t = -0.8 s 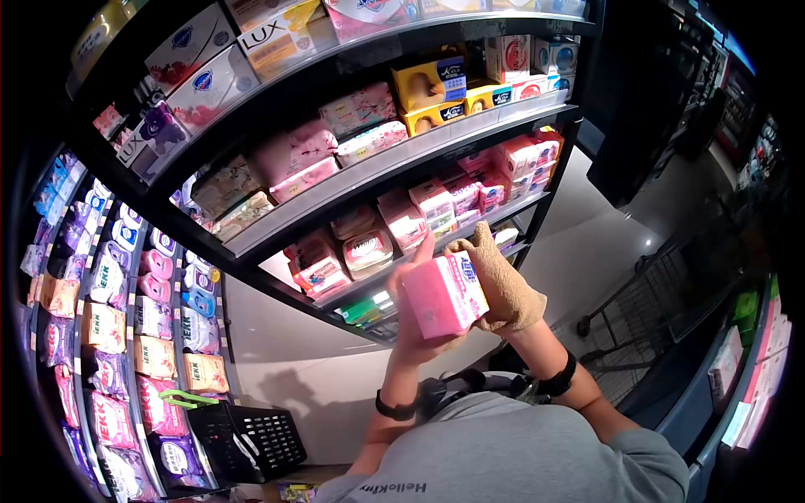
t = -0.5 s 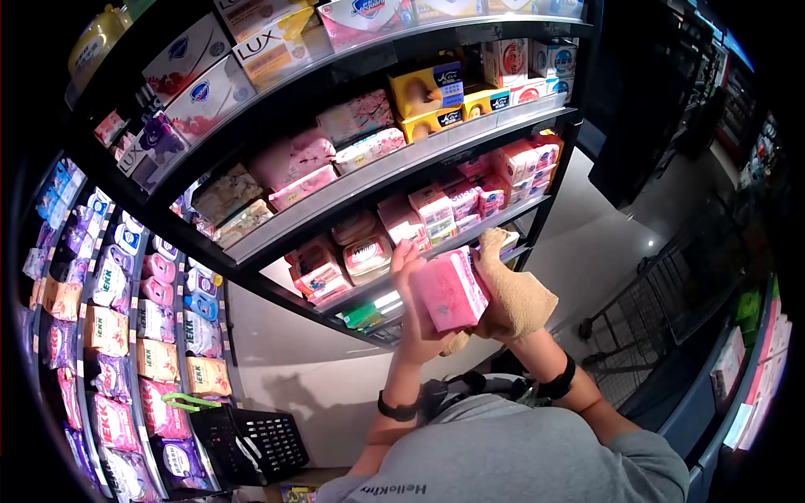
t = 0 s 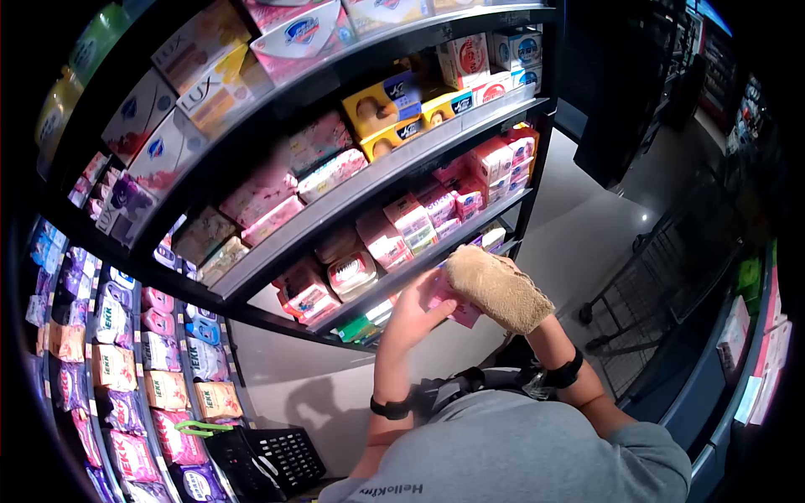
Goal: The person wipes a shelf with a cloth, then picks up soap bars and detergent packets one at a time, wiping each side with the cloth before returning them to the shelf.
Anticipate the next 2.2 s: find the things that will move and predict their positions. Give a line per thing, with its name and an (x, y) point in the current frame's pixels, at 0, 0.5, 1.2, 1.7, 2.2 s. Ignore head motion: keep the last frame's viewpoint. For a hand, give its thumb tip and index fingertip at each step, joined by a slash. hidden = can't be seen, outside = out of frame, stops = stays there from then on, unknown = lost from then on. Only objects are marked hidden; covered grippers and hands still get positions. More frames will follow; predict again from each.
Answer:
pink soap packet: (458, 301) (474, 206) (451, 189) (463, 178) (470, 170)
tan cleaning cloth: (499, 288) (517, 228) (546, 204) (565, 197) (530, 206)
left hand: (454, 299)/(445, 267) (478, 221)/(450, 197) (450, 199)/(428, 188) (466, 180)/(436, 164) (438, 226)/(425, 209)
right hand: (473, 286)/(467, 252) (493, 176)/(463, 191) (543, 178)/(526, 176) (541, 194)/(539, 171) (507, 214)/(500, 191)

